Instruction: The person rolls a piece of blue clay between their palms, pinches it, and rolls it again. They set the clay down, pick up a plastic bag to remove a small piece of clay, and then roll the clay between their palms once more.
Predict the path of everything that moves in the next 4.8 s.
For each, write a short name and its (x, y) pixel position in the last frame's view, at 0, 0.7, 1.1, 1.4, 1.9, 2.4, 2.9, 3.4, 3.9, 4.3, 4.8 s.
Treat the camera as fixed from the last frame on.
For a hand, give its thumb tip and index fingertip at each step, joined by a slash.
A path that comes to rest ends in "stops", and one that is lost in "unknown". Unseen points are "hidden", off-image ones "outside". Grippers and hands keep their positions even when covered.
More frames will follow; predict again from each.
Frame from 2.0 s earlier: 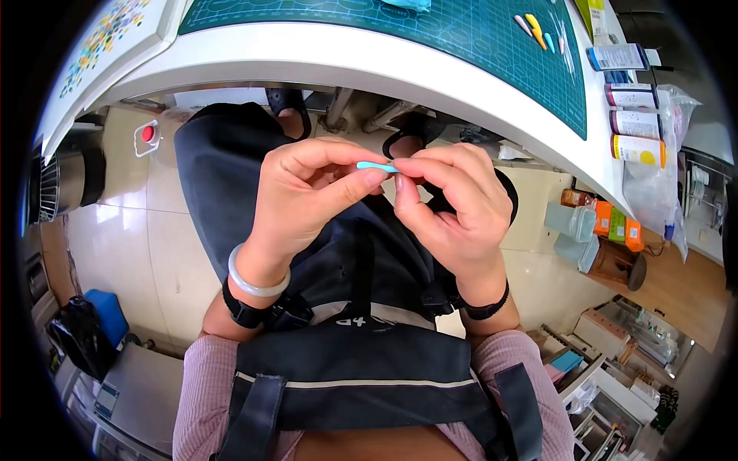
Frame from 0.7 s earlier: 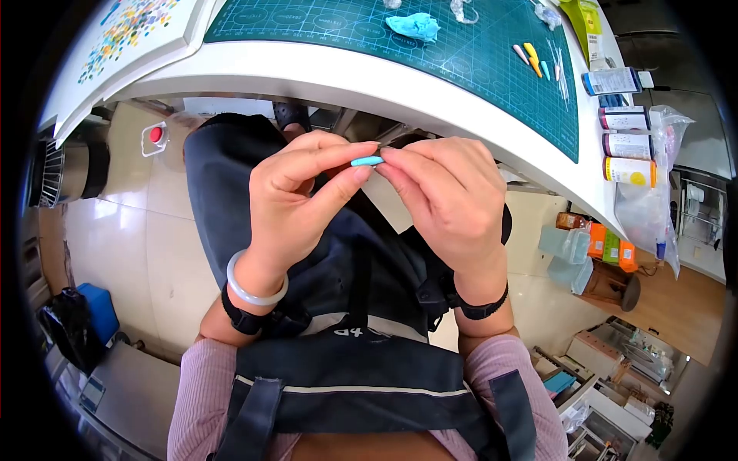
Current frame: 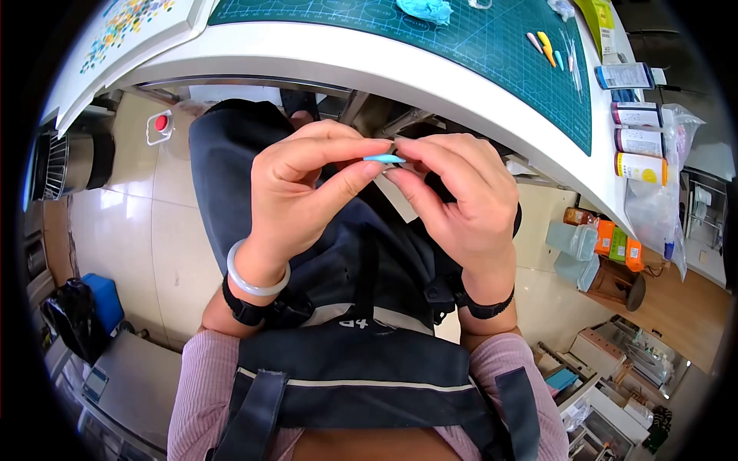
small blue clay piece: (383, 159) (391, 161) (390, 169) (391, 179) (390, 166) (387, 163) (386, 157) (390, 187) (398, 176) (394, 171) (392, 169)
left hand: (373, 168)/(383, 138) (373, 162)/(388, 140) (377, 178)/(390, 152) (381, 190)/(391, 161) (374, 173)/(382, 148) (372, 167)/(380, 142) (373, 159)/(380, 138) (393, 198)/(374, 164) (400, 196)/(386, 164) (390, 179)/(388, 155) (382, 174)/(374, 151)
right hand: (400, 165)/(411, 153) (397, 174)/(406, 160) (400, 176)/(408, 165) (397, 180)/(407, 163) (385, 176)/(399, 148) (385, 174)/(390, 159) (391, 168)/(389, 147) (395, 196)/(390, 166) (415, 167)/(394, 156) (417, 161)/(392, 148) (408, 165)/(391, 150)

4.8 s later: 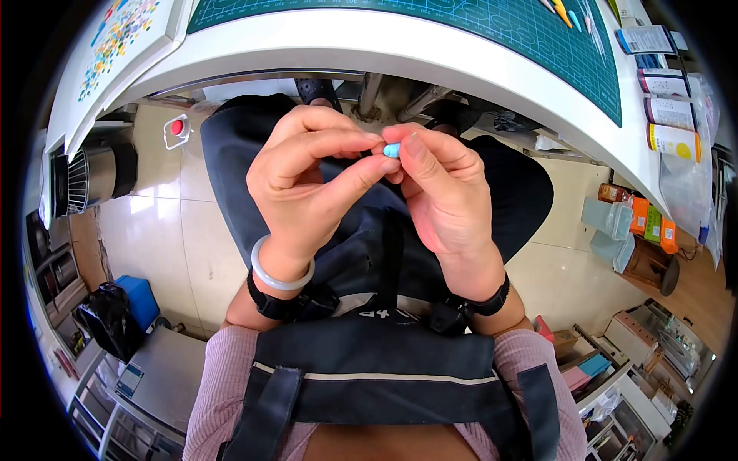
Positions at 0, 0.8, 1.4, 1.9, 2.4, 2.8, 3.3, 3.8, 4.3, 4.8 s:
small blue clay piece: (392, 151) (397, 191) (401, 216) (412, 204) (407, 196) (412, 188) (408, 204) (411, 186) (412, 182) (407, 187)
left hand: (383, 157)/(369, 133) (376, 183)/(389, 169) (386, 219)/(393, 188) (391, 205)/(393, 182) (391, 192)/(401, 178) (389, 194)/(401, 184) (395, 207)/(398, 184) (393, 189)/(398, 169) (376, 170)/(399, 163) (384, 180)/(397, 161)
right hand: (408, 145)/(389, 130) (383, 202)/(385, 170) (382, 229)/(380, 195) (385, 222)/(378, 177) (375, 213)/(367, 165) (395, 193)/(377, 156) (383, 214)/(379, 170) (404, 184)/(380, 158) (398, 183)/(395, 148) (390, 196)/(391, 163)

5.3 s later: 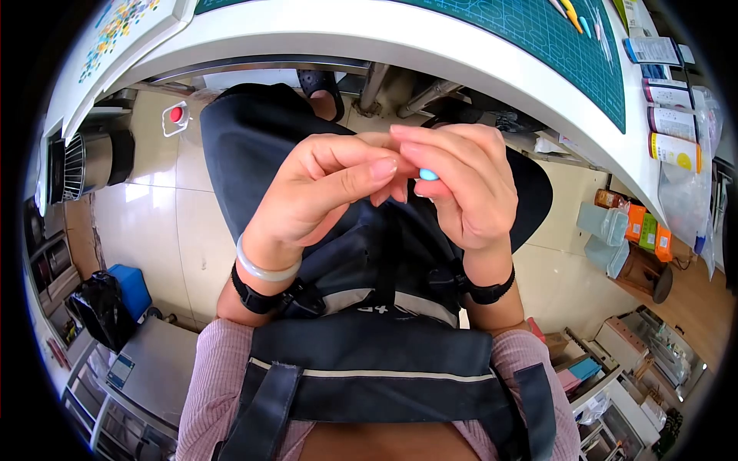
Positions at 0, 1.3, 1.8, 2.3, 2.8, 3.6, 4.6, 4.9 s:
small blue clay piece: (428, 174) (329, 201) (281, 216) (269, 231) (285, 201) (282, 175) (262, 203) (264, 198)
left hand: (380, 163)/(410, 164) (210, 126)/(303, 72) (163, 154)/(206, 57) (145, 175)/(180, 69) (153, 172)/(188, 64) (190, 118)/(256, 20) (155, 139)/(196, 35) (172, 112)/(223, 18)
right hand: (400, 178)/(409, 142) (311, 212)/(308, 183) (287, 314)/(253, 171) (285, 342)/(241, 188) (280, 317)/(255, 127) (302, 327)/(297, 96) (280, 319)/(264, 182) (278, 313)/(268, 174)

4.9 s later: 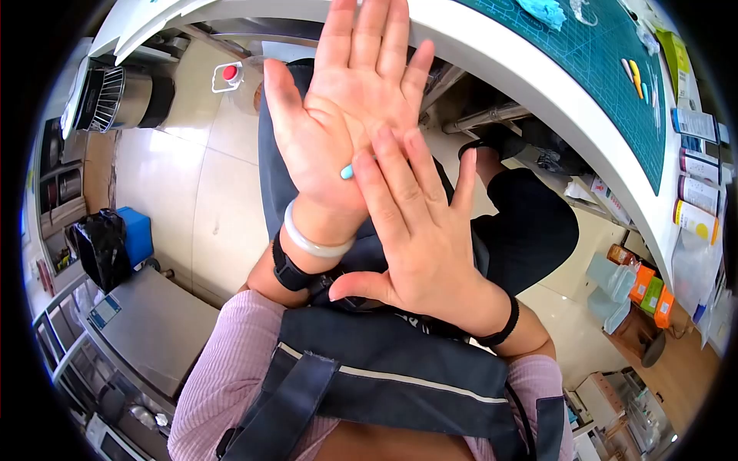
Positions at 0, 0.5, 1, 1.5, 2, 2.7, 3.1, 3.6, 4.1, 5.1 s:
small blue clay piece: (348, 172) (382, 170) (327, 199) (353, 180) (381, 160) (662, 101) (644, 84) stops
small blue clay piece: (646, 92) (646, 92) (646, 92) (646, 92) (646, 92) (646, 92) (646, 92) hidden (365, 164) (350, 169)
left hand: (276, 52)/outside (327, 50)/outside (261, 50)/outside (375, 53)/(463, 20) (355, 49)/(476, 17) (419, 57)/(506, 72) (427, 64)/(498, 85) (438, 75)/(497, 90) (305, 36)/outside unknown
right hand: (328, 293)/(361, 149) (357, 243)/(403, 120) (343, 300)/(352, 180) (340, 253)/(385, 94) (392, 186)/(400, 115) (669, 96)/(670, 91) (661, 96)/(661, 89) (660, 101)/(663, 96) (372, 239)/(385, 151) (334, 295)/(362, 146)

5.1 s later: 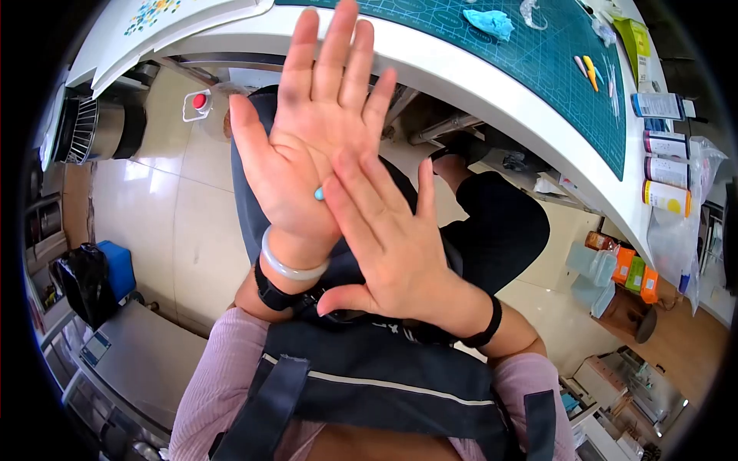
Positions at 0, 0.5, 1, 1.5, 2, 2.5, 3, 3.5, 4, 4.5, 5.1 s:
small blue clay piece: (319, 194) (338, 191) (350, 197) (364, 205) (605, 81) (597, 72) (607, 87) stops
blue clay lump in plastic wrap: (489, 23) (489, 23) (489, 23) (489, 23) (489, 23) (489, 23) (489, 23) (432, 177) (446, 160) (442, 147) (442, 35)
right hand: (316, 311)/(328, 173) (329, 293)/(361, 161) (329, 282)/(355, 140) (393, 214)/(381, 174) (612, 88)/(616, 80) (608, 78)/(607, 67) (525, 32)/(529, 10) (469, 200)/(488, 149) (481, 203)/(519, 168) (480, 164)/(501, 144) (568, 22)/(557, 11)

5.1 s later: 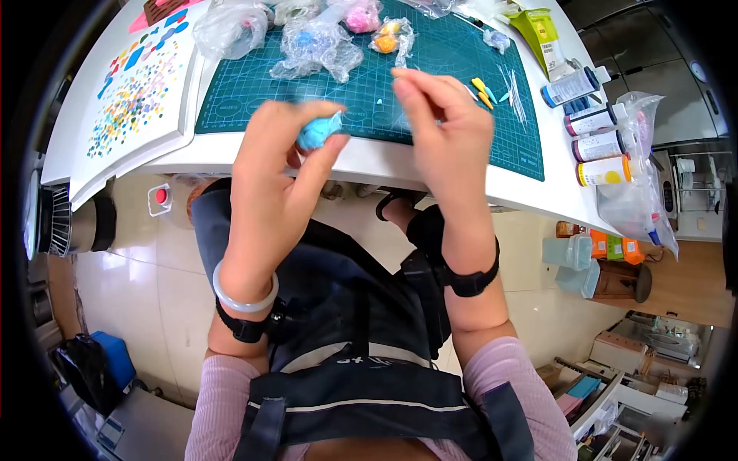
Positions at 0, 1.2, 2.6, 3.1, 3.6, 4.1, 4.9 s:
blue clay lump in plastic wrap: (319, 130) (297, 93) (297, 93) hidden hidden hidden hidden
tiny blue clay bit: hidden (392, 230) (380, 236) (383, 245) (376, 240) (370, 235) (372, 233)
left hand: (334, 136)/(333, 107) (386, 234)/(393, 238) (366, 231)/(388, 236) (372, 241)/(384, 244) (355, 234)/(377, 239) (366, 236)/(377, 239) (364, 227)/(375, 232)
right hand: (414, 75)/(408, 66) (387, 242)/(379, 214) (385, 231)/(383, 219) (376, 250)/(371, 230) (373, 242)/(376, 229) (376, 234)/(359, 222) (372, 226)/(362, 223)

